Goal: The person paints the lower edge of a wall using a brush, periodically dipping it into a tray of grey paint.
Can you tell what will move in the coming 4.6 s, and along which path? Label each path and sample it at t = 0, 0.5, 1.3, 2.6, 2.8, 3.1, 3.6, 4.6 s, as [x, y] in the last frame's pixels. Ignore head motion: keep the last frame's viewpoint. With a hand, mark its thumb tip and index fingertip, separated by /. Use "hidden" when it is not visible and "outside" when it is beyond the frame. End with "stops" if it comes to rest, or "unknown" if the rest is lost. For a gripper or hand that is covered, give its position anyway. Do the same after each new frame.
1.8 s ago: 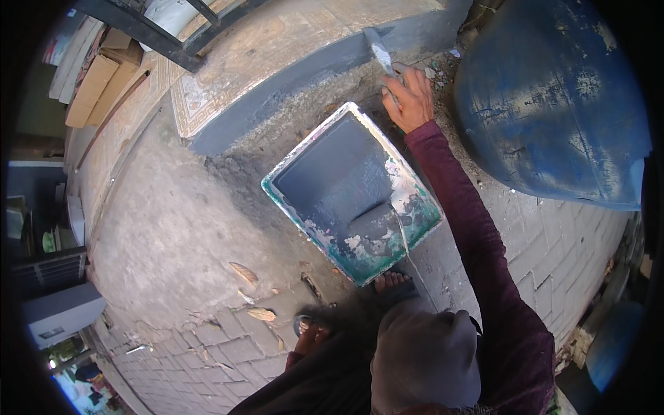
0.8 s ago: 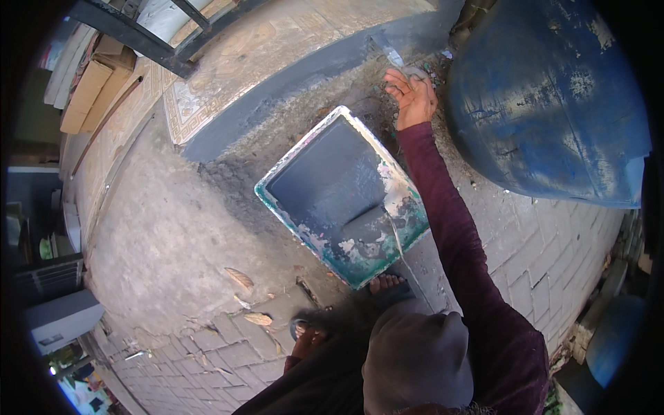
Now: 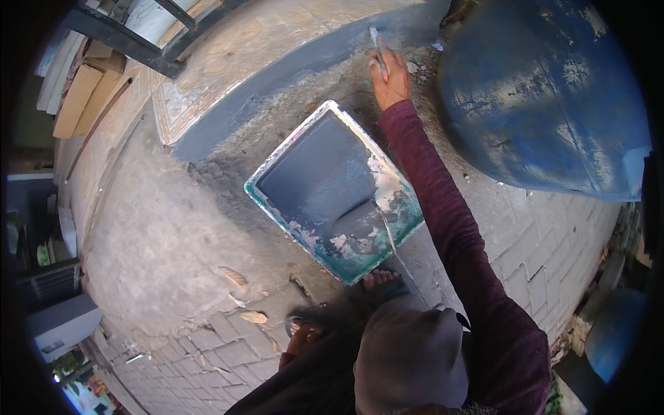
small paintbrush: [378, 48] [382, 54] [388, 40] [367, 61] [353, 70] [392, 60] [356, 68] [347, 138]
right hand: [374, 62]/[380, 39] [392, 69]/[387, 54] [387, 59]/[386, 43] [371, 77]/[369, 59] [370, 81]/[364, 67] [384, 74]/[385, 59] [362, 86]/[359, 72] [352, 143]/[350, 135]

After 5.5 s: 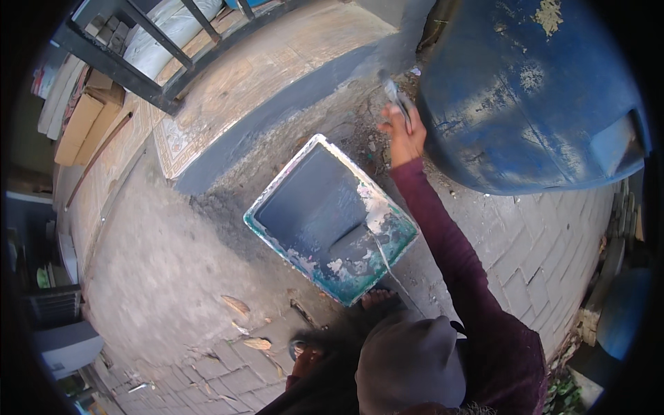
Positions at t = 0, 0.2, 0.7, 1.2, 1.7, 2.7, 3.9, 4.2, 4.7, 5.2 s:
small paintbrush: [393, 93] [397, 70] [398, 66] [391, 68] [396, 64] [399, 65] [331, 179] [345, 183] [387, 82] [394, 77]
right hand: [395, 110]/[396, 99] [390, 78]/[398, 71] [387, 75]/[398, 65] [385, 84]/[392, 69] [382, 80]/[389, 70] [387, 74]/[397, 64] [338, 175]/[336, 174] [368, 176]/[361, 179] [392, 99]/[388, 94] [387, 91]/[389, 83]

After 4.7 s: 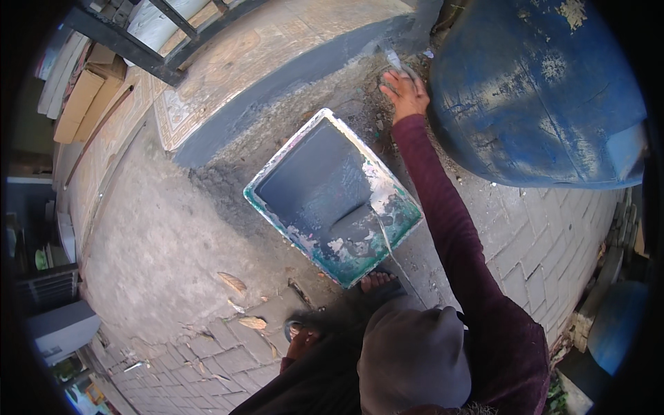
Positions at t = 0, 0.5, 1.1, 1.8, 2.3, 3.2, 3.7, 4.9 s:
small paintbrush: [395, 61] [403, 58] [398, 60] [382, 58] [373, 69] [338, 97] [342, 92] [327, 101]
right hand: [400, 78]/[395, 74] [395, 71]/[398, 63] [395, 70]/[398, 63] [386, 75]/[389, 64] [371, 84]/[375, 72] [361, 99]/[358, 95] [353, 103]/[353, 92] [348, 104]/[342, 104]

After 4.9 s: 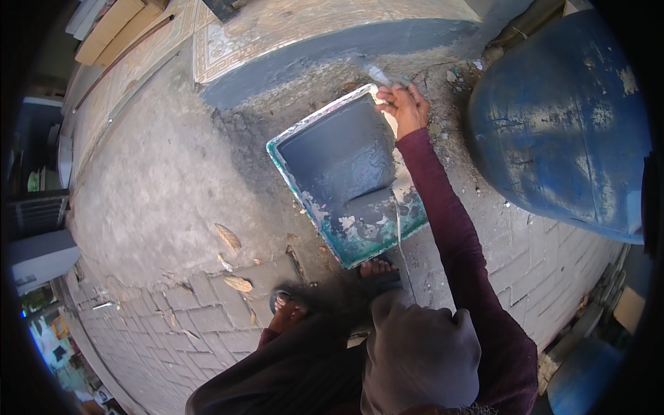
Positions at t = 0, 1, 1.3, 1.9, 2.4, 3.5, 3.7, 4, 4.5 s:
small paintbrush: [380, 77] [330, 91] [345, 107] [370, 129] [365, 83] [339, 79] [309, 88] [322, 82] [312, 86]
right hand: [400, 86]/[393, 85] [339, 105]/[339, 95] [364, 121]/[359, 115] [397, 137]/[389, 133] [366, 106]/[367, 89] [343, 109]/[339, 88] [323, 110]/[317, 90] [334, 96]/[331, 83] [332, 112]/[322, 96]

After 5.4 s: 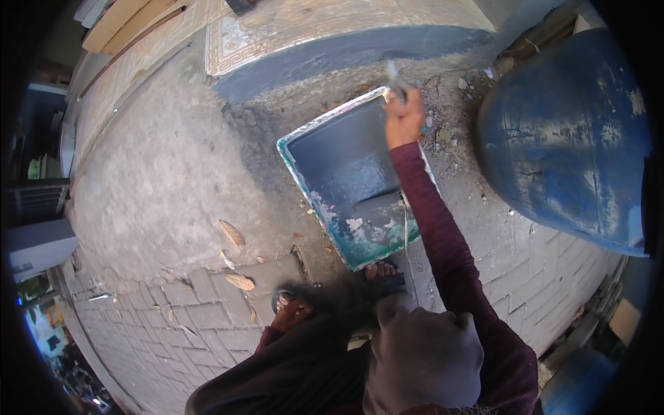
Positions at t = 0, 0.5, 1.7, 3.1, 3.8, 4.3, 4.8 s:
small paintbrush: [395, 77] [403, 63] [272, 109] [425, 71] [385, 148] [388, 155] [483, 73]
left hand: [309, 311]/[305, 307] [309, 310]/[304, 308] [304, 278]/[301, 272] [308, 264]/[305, 260] [306, 268]/[304, 261] [304, 268]/[302, 264] [301, 270]/[298, 265]
right hand: [386, 97]/[390, 84] [405, 87]/[409, 75] [271, 135]/[275, 117] [427, 85]/[429, 79] [395, 152]/[397, 153] [399, 160]/[404, 162] [475, 74]/[478, 74]

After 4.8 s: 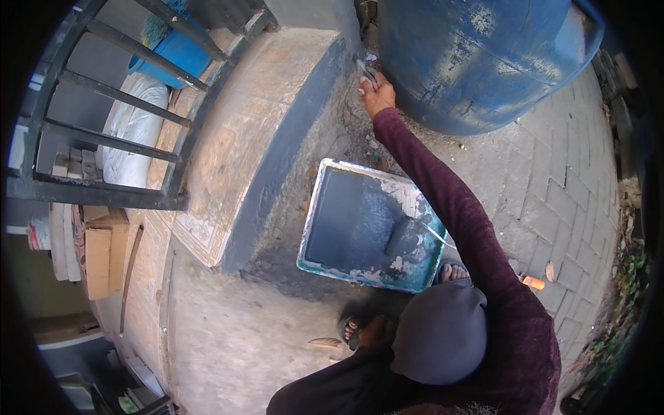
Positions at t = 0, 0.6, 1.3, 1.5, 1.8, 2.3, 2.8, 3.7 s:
small paintbrush: [364, 71] [348, 64] [348, 76] [362, 63] [348, 53] [344, 90] [359, 80] [333, 107]
right hand: [360, 79]/[362, 75] [348, 78]/[351, 66] [350, 83]/[352, 76] [357, 72]/[361, 67] [366, 67]/[359, 63] [349, 96]/[350, 88] [363, 90]/[359, 87] [341, 125]/[339, 111]

